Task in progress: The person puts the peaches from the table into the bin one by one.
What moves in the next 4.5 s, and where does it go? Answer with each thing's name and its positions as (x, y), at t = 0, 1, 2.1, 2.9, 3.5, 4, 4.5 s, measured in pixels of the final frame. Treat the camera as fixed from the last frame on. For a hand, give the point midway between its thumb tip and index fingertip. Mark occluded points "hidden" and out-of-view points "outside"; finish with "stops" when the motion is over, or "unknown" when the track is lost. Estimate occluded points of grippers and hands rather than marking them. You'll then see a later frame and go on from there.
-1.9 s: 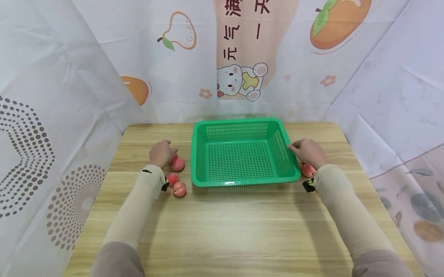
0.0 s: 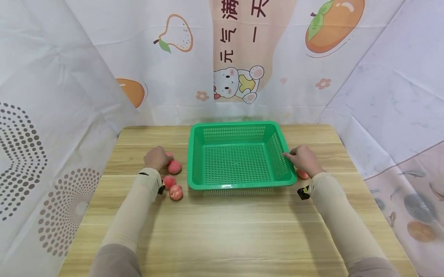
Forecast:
pale pink peach: (169, 156) (168, 142) (181, 124) (196, 122) (209, 128) (214, 135) (216, 139)
left hand: (170, 161) (170, 140) (184, 122) (198, 118) (212, 127) (217, 133) (218, 137)

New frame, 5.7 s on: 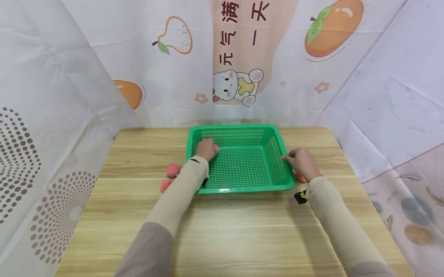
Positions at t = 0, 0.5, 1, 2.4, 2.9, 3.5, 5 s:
left hand: (217, 150) (219, 149) (218, 147) (215, 136) (212, 136) (205, 133) (180, 142)

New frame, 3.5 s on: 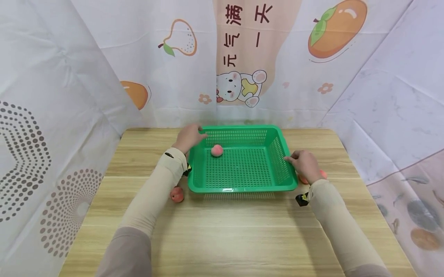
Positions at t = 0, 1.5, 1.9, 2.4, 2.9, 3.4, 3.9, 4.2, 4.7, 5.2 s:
left hand: (208, 133) (184, 141) (182, 147) (182, 153) (181, 157) (180, 163) (180, 170) (179, 171) (179, 170) (179, 166)

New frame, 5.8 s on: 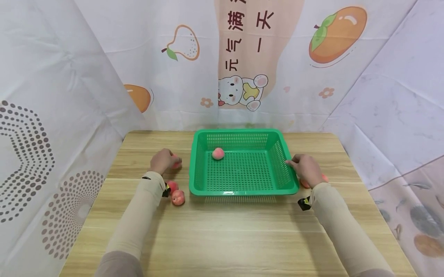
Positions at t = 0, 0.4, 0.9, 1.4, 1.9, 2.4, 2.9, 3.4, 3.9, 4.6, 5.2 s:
deep pink peach: (176, 163) (175, 156) (176, 151) (177, 144) (179, 141) (184, 139) (185, 137) (191, 136) (198, 135) (205, 133) (211, 134)
left hand: (179, 160) (178, 154) (179, 149) (180, 142) (184, 138) (188, 135) (191, 134) (196, 133) (203, 131) (211, 130) (216, 131)

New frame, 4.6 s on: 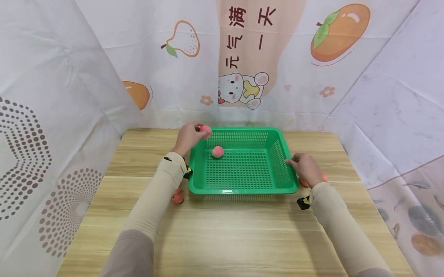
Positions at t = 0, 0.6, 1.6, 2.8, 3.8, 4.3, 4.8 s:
deep pink peach: (205, 132) (211, 133) (223, 140) (233, 151) (228, 152) stops
left hand: (211, 129) (216, 130) (228, 139) (238, 149) (233, 149) (232, 145) (230, 140)

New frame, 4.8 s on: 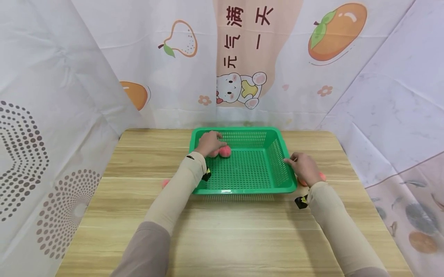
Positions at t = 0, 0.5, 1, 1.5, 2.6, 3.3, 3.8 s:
left hand: (228, 140) (223, 136) (217, 133) (209, 134) (200, 139) (192, 142) (187, 148)

